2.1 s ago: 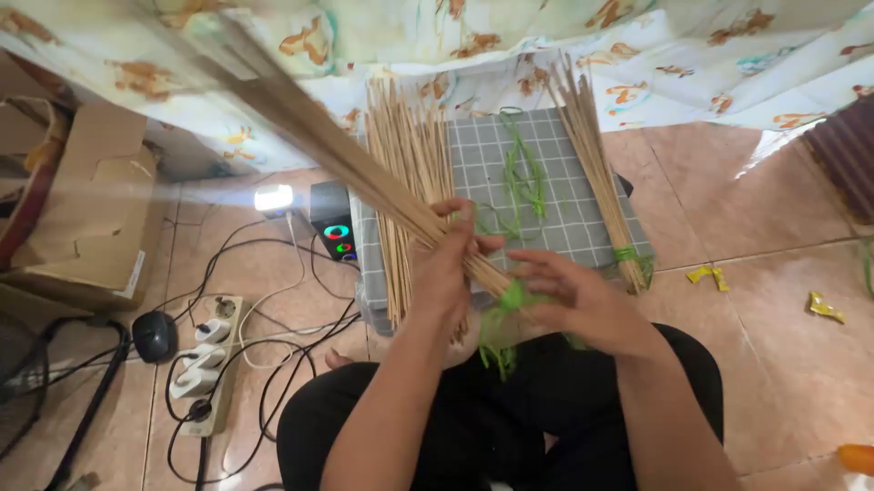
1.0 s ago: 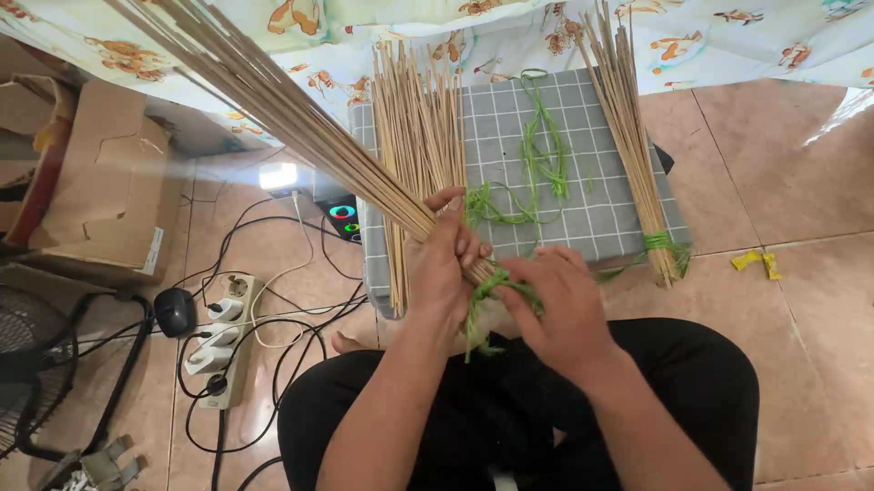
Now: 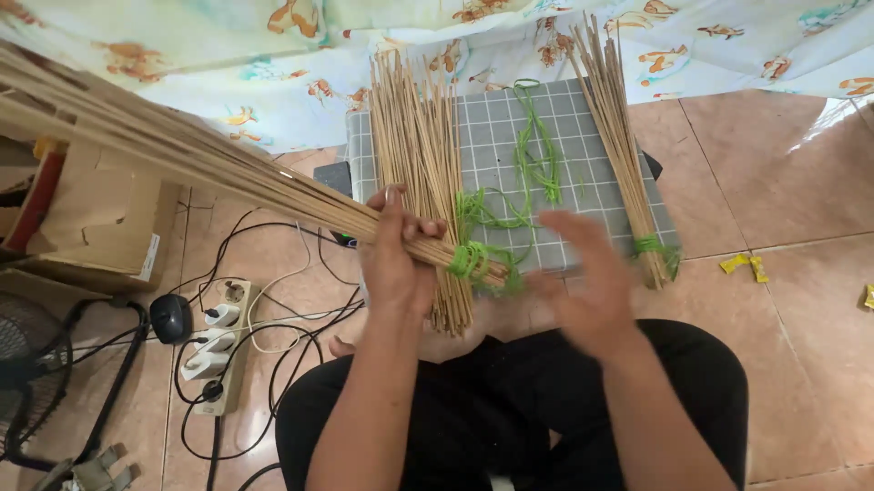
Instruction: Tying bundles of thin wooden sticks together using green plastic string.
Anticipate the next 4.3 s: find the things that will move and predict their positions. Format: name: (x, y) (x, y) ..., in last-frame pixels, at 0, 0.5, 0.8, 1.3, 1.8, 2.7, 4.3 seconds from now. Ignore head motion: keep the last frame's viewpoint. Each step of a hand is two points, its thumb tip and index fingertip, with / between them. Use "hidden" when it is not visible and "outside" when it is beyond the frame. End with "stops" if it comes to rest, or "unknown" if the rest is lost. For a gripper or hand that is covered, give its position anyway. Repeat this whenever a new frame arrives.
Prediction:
bundle of thin wooden sticks: (246, 177) (252, 203) (212, 221) (176, 243) (221, 215) (384, 173) (410, 177)
green plastic string: (478, 262) (492, 250) (496, 226) (432, 235) (558, 188) (588, 168) (588, 168)
left hand: (388, 192)/(394, 187) (370, 189)/(376, 187) (294, 196)/(307, 199) (241, 203)/(257, 199) (314, 187)/(323, 189) (477, 212)/(484, 252) (450, 202)/(401, 176)
right hand: (523, 270)/(544, 215) (530, 246)/(538, 223) (594, 219)/(603, 199) outside (507, 282)/(527, 200) (490, 336)/(505, 233) unknown

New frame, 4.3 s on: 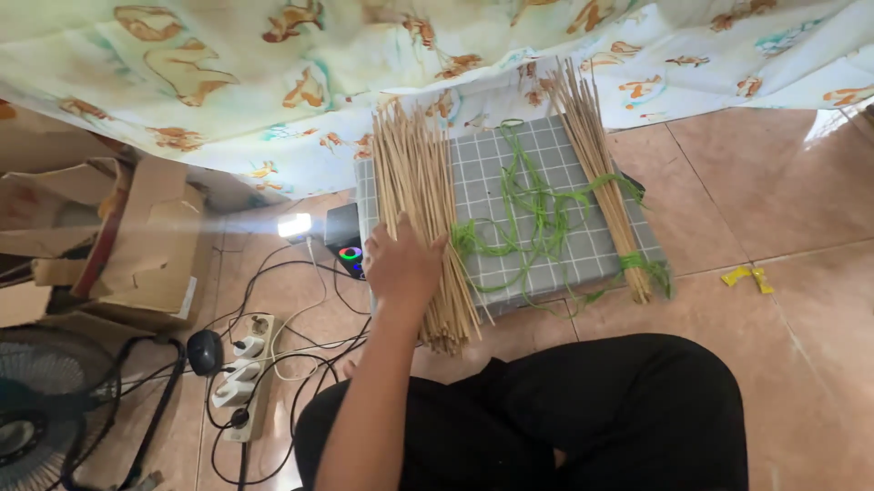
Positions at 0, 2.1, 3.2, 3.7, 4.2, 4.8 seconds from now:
bundle of thin wooden sticks: (602, 181) (602, 181) (602, 181) (602, 181) (602, 181) (657, 217)
green plastic string: (571, 202) (571, 202) (571, 202) (557, 202) (542, 207) (542, 207)
green plastic string: (636, 263) (636, 263) (636, 263) (636, 263) (636, 263) (659, 365)
left hand: (444, 239)/(400, 217) (417, 232)/(390, 220) (422, 232)/(389, 215) (421, 231)/(390, 214) (418, 234)/(389, 212) (408, 243)/(369, 204)

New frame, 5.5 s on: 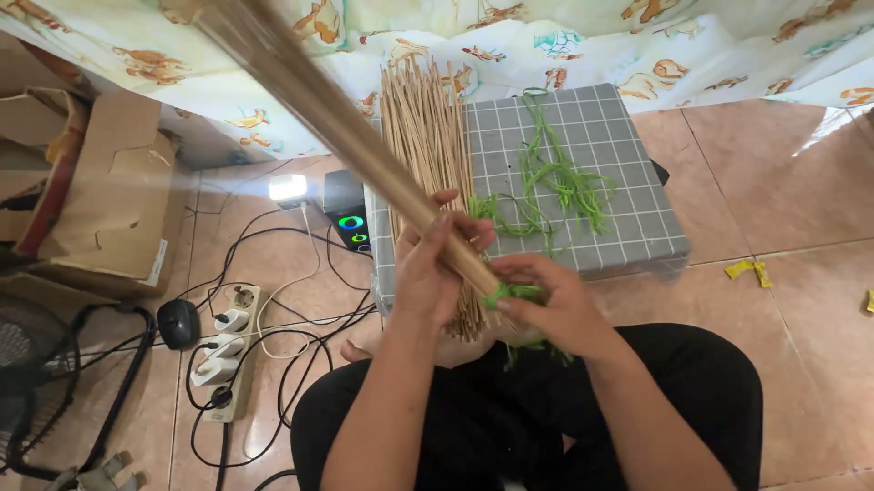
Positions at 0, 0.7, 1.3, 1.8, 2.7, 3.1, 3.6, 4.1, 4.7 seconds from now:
bundle of thin wooden sticks: (376, 164) (404, 166) (360, 169) (362, 174) (378, 189) (384, 193) (397, 213) (276, 180) (288, 178)
green plastic string: (516, 300) (500, 299) (474, 310) (477, 310) (478, 318) (474, 326) (486, 323) (474, 268) (480, 292)
left hand: (448, 211)/(449, 191) (457, 217)/(451, 187) (437, 210)/(442, 201) (438, 207)/(445, 200) (436, 211)/(446, 207) (447, 217)/(454, 219) (441, 214)/(447, 215) (379, 202)/(386, 195) (385, 201)/(395, 194)
right hand: (495, 310)/(494, 264) (494, 310)/(487, 261) (497, 304)/(491, 291) (501, 298)/(489, 292) (513, 313)/(503, 300) (503, 319)/(488, 317) (540, 343)/(500, 311) (563, 257)/(589, 209) (521, 303)/(507, 290)

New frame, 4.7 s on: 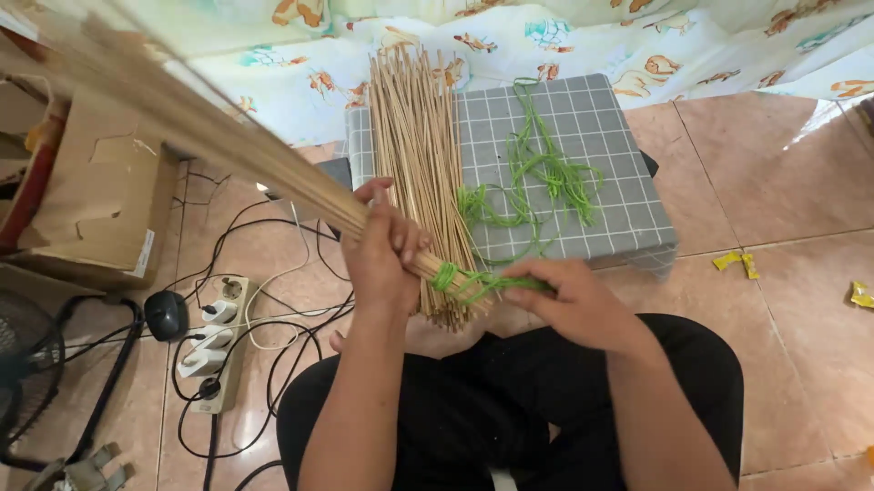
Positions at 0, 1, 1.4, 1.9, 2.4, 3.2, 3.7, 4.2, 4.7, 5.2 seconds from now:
bundle of thin wooden sticks: (273, 166) (206, 217) (200, 237) (244, 206) (286, 158) (406, 248) (387, 173) hidden hidden hidden
green plastic string: (471, 282) (485, 246) (665, 240) (556, 205) (560, 196) stops
left hand: (373, 190)/(383, 183) (260, 193)/(273, 188) (224, 206)/(234, 199) (321, 188)/(344, 201) (434, 214)/(429, 207) (429, 290)/(403, 264) (412, 192)/(379, 178) (413, 199)/(385, 172) (422, 199)/(393, 173) (421, 193)/(391, 167)
right hand: (512, 293)/(499, 280) (616, 247)/(595, 234) (757, 195)/(748, 178) (562, 245)/(554, 195) (471, 293)/(469, 242) (549, 245)/(545, 216) (526, 265)/(530, 221) (579, 253)/(573, 241) (497, 319)/(503, 274) (510, 314)/(517, 290)

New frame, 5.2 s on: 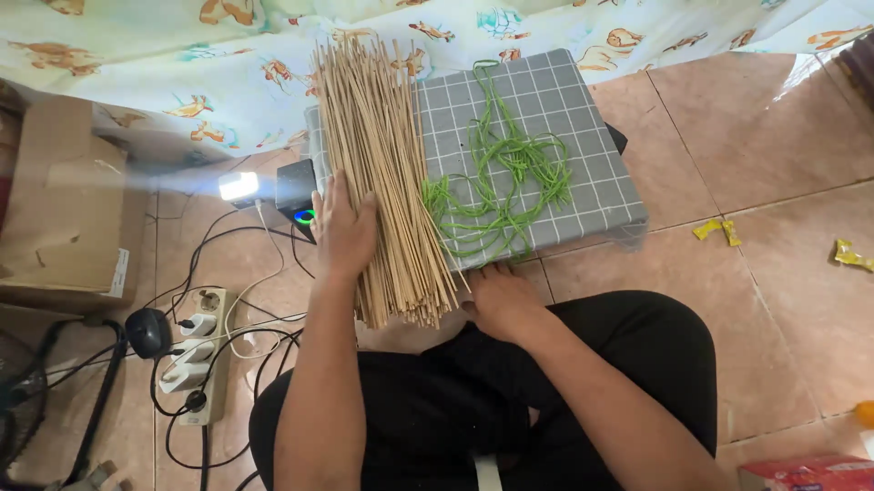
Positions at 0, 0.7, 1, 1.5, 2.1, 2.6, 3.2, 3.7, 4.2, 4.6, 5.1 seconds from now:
bundle of thin wooden sticks: hidden hidden hidden hidden hidden (346, 193) (364, 198) (539, 181) (596, 157) (646, 157) (631, 173)
left hand: (370, 195)/(340, 171) (368, 188)/(344, 170) (336, 201)/(320, 194) (369, 215)/(350, 208) (366, 208)/(335, 187) (366, 193)/(351, 190) (385, 201)/(383, 198) (483, 305)/(499, 272) (490, 289)/(483, 257) (489, 276)/(474, 241) (487, 287)/(485, 260)
right hand: (473, 308)/(480, 282) (504, 292)/(509, 287) (503, 271)/(500, 254) (495, 273)/(491, 250) (492, 270)/(496, 250) (493, 267)/(498, 247) (499, 264)/(503, 247) (515, 198)/(502, 151) (572, 145)/(534, 210) (638, 127)/(594, 168) (481, 233)/(516, 160)

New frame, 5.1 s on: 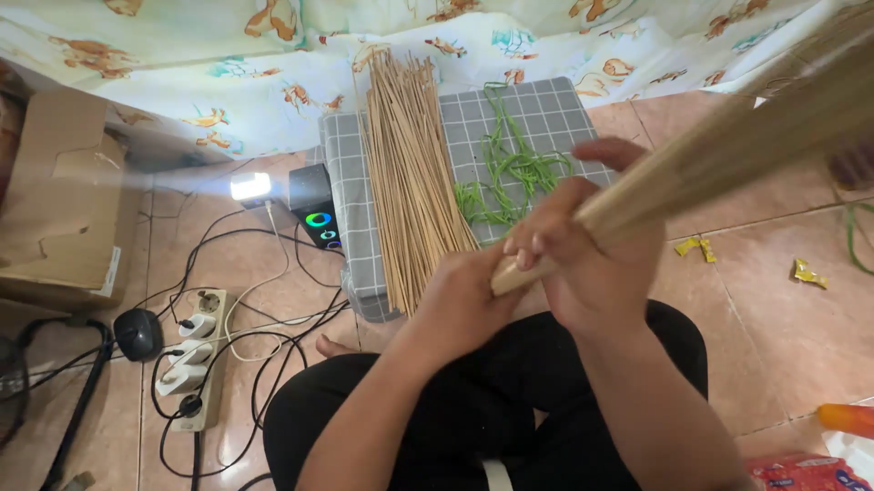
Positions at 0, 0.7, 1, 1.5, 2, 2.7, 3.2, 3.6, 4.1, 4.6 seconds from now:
green plastic string: hidden (533, 207) (525, 196) (530, 184) (474, 195) (492, 212) (536, 194) (527, 188) (530, 199) (530, 199)
bundle of thin wooden sticks: (669, 177) (203, 161) (262, 131) (435, 145) (351, 143) (446, 138) (254, 134) (310, 132) (318, 164) (349, 159)
left hand: (519, 286)/(517, 260) (335, 196)/(342, 184) (351, 178)/(349, 175) (470, 213)/(452, 192) (410, 200)/(406, 202) (453, 217)/(455, 223) (346, 177)/(352, 193) (363, 178)/(367, 193) (408, 192)/(438, 236) (469, 242)/(350, 202)
right hand: (550, 223)/(575, 162) (569, 170)/(560, 161) (501, 243)/(494, 225) (543, 185)/(539, 176) (622, 176)/(619, 162) (480, 251)/(481, 192) (565, 189)/(555, 174) (530, 208)/(518, 195) (451, 285)/(450, 272) (496, 281)/(514, 270)

